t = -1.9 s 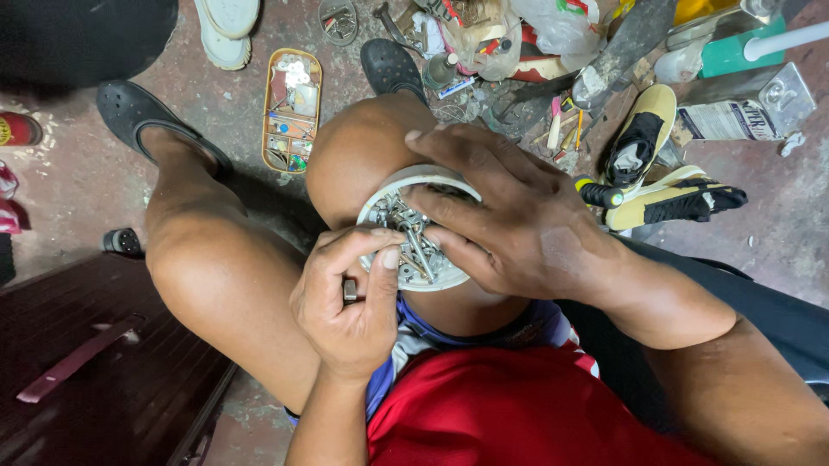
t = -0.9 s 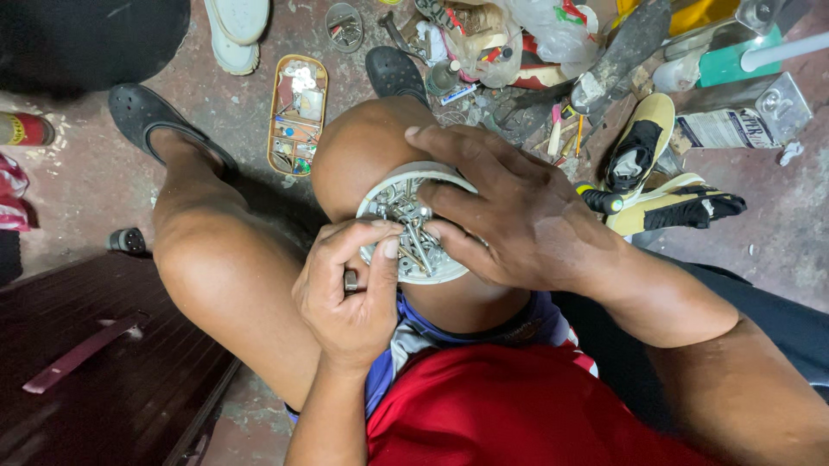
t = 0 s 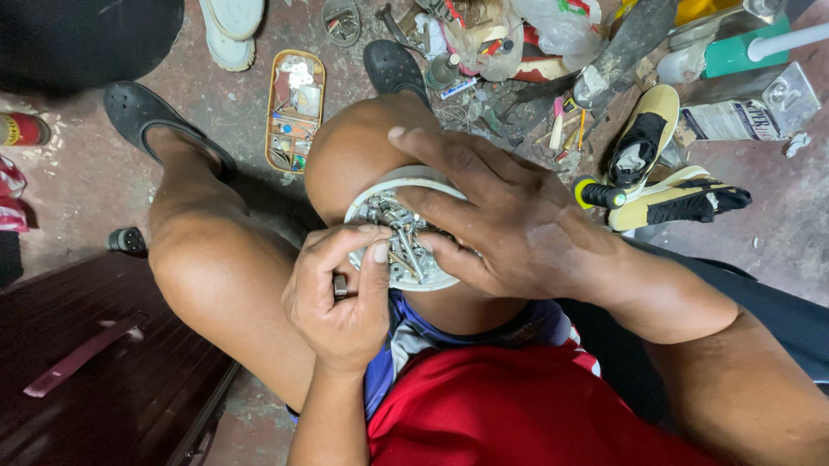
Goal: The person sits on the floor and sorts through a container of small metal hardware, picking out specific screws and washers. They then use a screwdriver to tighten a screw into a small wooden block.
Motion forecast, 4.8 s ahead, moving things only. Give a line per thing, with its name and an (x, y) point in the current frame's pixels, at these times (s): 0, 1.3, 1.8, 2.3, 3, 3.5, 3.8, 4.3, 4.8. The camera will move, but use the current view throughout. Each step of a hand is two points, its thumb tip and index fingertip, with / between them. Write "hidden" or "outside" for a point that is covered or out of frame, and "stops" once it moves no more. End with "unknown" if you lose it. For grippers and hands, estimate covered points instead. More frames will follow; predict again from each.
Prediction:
round plastic tub of screws and hardware: (408, 229) (415, 233) (416, 232) (422, 226) (419, 231) (414, 250) (453, 193) (410, 222) (341, 281)
small wooden block with metal fittings: (341, 285) (348, 290) (352, 288) (356, 285) (341, 287) (317, 299) (253, 339) (295, 328) hidden
left hand: (382, 238)/(364, 230) (386, 242)/(369, 237) (390, 242)/(376, 234) (398, 241)/(384, 230) (383, 246)/(369, 236) (294, 278)/(300, 261) (226, 331)/(236, 320) (231, 314)/(291, 280) (288, 316)/(325, 264)
right hand: (433, 242)/(407, 195) (439, 257)/(418, 207) (444, 254)/(433, 216) (441, 243)/(428, 187) (457, 228)/(452, 158) (444, 229)/(427, 181) (489, 181)/(474, 131) (445, 218)/(435, 157) (361, 289)/(342, 227)

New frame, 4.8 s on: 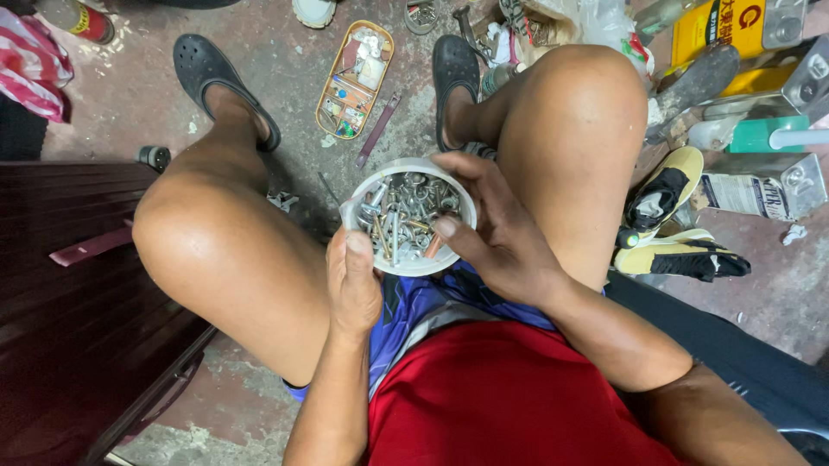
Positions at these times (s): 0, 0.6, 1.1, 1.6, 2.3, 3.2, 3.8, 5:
round plastic tub of screws and hardware: (412, 217) (421, 233) (418, 233) (418, 229) (415, 228) (407, 225) (407, 226) (418, 227)
left hand: (356, 235)/(387, 206) (362, 227)/(399, 229) (370, 227)/(398, 220) (366, 233)/(394, 225) (364, 231)/(393, 220) (349, 236)/(390, 199) (352, 231)/(391, 199) (373, 237)/(398, 223)
right hand: (437, 225)/(435, 164) (426, 250)/(397, 220) (428, 255)/(402, 228) (436, 255)/(409, 225) (446, 230)/(437, 203) (424, 235)/(403, 210) (417, 236)/(388, 202) (429, 223)/(414, 202)

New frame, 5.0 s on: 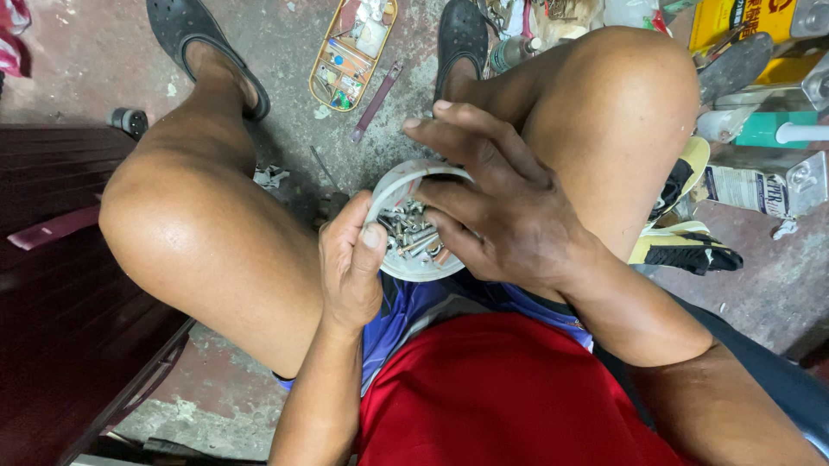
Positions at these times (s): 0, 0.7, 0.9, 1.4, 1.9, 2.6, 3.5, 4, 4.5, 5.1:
round plastic tub of screws and hardware: (424, 220) (425, 219) (426, 217) (436, 220) (439, 221) (442, 232) (451, 240) (461, 247) (426, 252) (424, 253)
left hand: (375, 232)/(399, 213) (377, 230)/(401, 208) (382, 232)/(402, 210) (405, 235)/(406, 228) (406, 228)/(410, 226) (390, 241)/(417, 211) (418, 241)/(426, 230) (412, 244)/(419, 248) (375, 248)/(372, 247) (374, 269)/(361, 278)
right hand: (435, 216)/(421, 193) (445, 227)/(430, 213) (438, 211)/(431, 196) (436, 197)/(445, 199) (432, 202)/(437, 193) (472, 222)/(480, 216) (455, 229)/(442, 214) (482, 236)/(483, 224) (464, 227)/(468, 225) (458, 237)/(466, 233)

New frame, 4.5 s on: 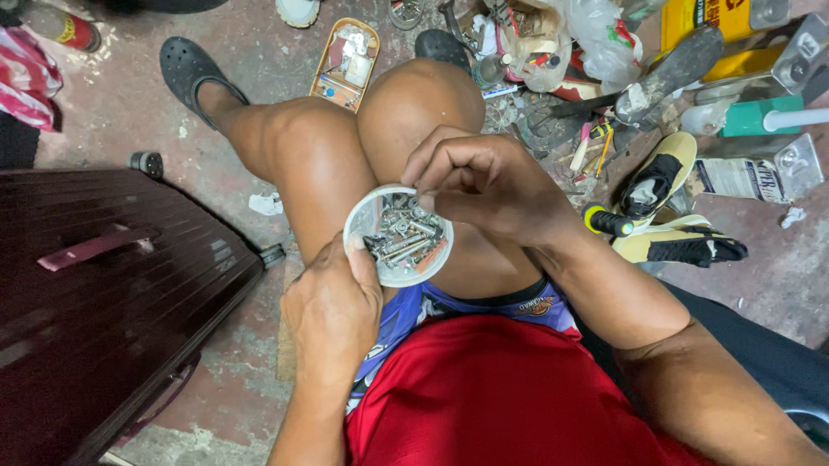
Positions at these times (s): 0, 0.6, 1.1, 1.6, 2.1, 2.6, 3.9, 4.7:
round plastic tub of screws and hardware: (399, 236) (400, 240) (382, 235) stops
small wooden block with metal fittings: hidden (321, 277) (312, 285) (337, 310) (342, 302) (347, 294) (356, 289) (357, 292)
small silver screw: (420, 195) (414, 206) (379, 259) (388, 303) (373, 280) hidden hidden (386, 261)
left hand: (354, 236)/(354, 240) (358, 261)/(347, 270) (299, 267)/(298, 246) (319, 299)/(326, 257) (347, 299)/(360, 277) (312, 268)/(337, 265) (323, 259)/(347, 266) (339, 255)/(358, 251)
right hand: (428, 207)/(429, 203) (421, 215)/(425, 209) (391, 259)/(391, 250) (402, 305)/(402, 296) (388, 278)/(386, 270) (374, 280)/(375, 262) (375, 263)/(368, 255) (399, 273)/(393, 259)

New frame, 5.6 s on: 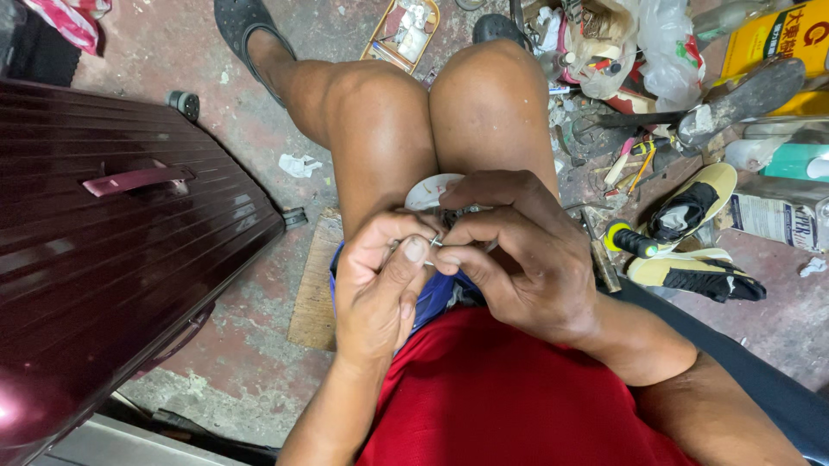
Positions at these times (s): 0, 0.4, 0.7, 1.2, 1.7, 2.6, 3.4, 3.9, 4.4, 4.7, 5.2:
small wooden block with metal fittings: hidden hidden hidden hidden (426, 243) hidden (426, 269) (431, 270) (439, 266) stops
small silver screw: (435, 241) (437, 246) (437, 246) (436, 245) (436, 245) (437, 248) (439, 258) (439, 255) (445, 251) stops
left hand: (413, 243)/(427, 237) (419, 246)/(422, 241) (418, 244)/(420, 241) (415, 240)/(417, 239) (404, 231)/(421, 233) (401, 247)/(422, 238) (404, 260)/(382, 210) (415, 260)/(388, 217) (423, 259)/(401, 216) (426, 257)/(408, 214) (423, 254)/(395, 213)
right hand: (439, 249)/(453, 237) (431, 265)/(447, 232) (435, 246)/(445, 233) (438, 247)/(443, 232) (446, 246)/(453, 232) (450, 255)/(451, 233) (450, 257)/(453, 246) (451, 249)/(454, 237) stops

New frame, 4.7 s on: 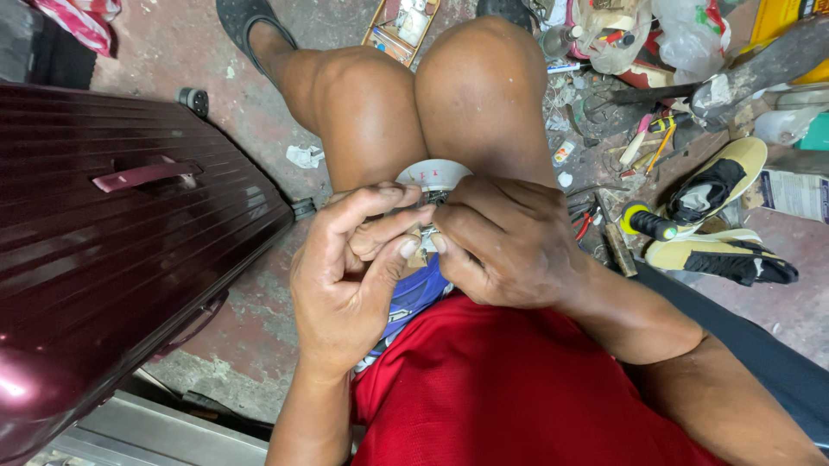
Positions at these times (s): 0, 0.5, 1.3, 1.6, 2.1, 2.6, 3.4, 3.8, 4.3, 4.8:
small wooden block with metal fittings: (421, 249) (422, 244) (433, 244) (436, 248) (430, 250) (355, 231) (362, 247) stops
left hand: (409, 239)/(387, 196) (408, 237)/(378, 196) (431, 246)/(401, 238) (436, 250)/(405, 243) (419, 246)/(397, 225) (338, 221)/(328, 207) (387, 227)/(378, 212) (400, 224)/(386, 216) (398, 223)/(387, 215) (393, 221)/(382, 214)
right hand: (444, 232)/(443, 221) (441, 229)/(445, 221) (443, 243)/(471, 247) (453, 244)/(474, 262) (442, 246)/(451, 246) (478, 198)/(491, 185) (436, 205)/(417, 194) (431, 205)/(418, 193) (417, 203)/(413, 185) (414, 205)/(413, 185)

